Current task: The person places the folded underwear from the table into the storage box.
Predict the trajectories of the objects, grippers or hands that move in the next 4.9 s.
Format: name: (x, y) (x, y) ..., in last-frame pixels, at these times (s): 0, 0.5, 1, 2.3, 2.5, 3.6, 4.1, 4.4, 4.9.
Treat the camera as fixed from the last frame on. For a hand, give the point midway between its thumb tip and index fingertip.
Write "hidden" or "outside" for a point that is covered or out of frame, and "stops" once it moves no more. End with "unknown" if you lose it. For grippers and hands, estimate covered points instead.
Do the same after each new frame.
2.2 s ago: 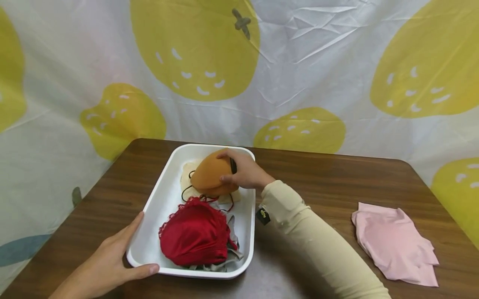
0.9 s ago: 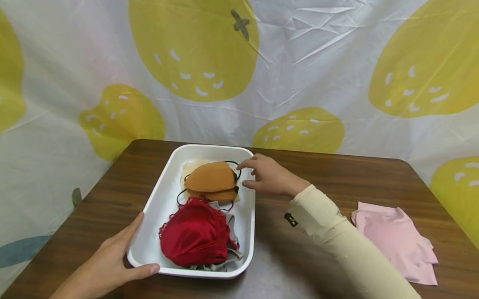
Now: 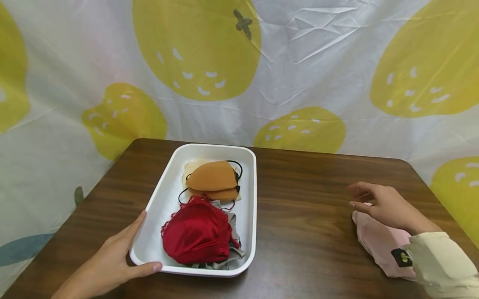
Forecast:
folded pink bra: (394, 243) (394, 243) (394, 243) (377, 226) (374, 219) (341, 194) (319, 188) (308, 185) (293, 180)
right hand: (343, 195) (377, 209) (386, 217) (377, 207) (373, 200) (343, 179) (321, 173) (312, 169) (297, 166)

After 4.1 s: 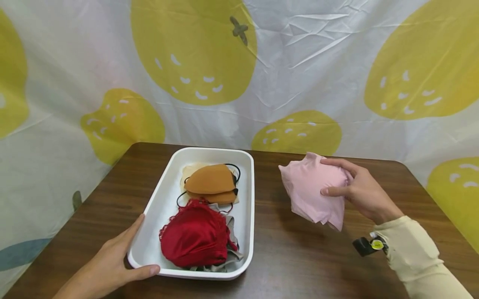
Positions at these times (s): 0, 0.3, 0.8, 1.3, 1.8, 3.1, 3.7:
folded pink bra: (315, 189) (305, 186) (290, 181) (278, 179) (263, 175) (226, 169) (205, 172)
right hand: (318, 174) (308, 171) (294, 168) (283, 166) (268, 163) (229, 158) (211, 161)

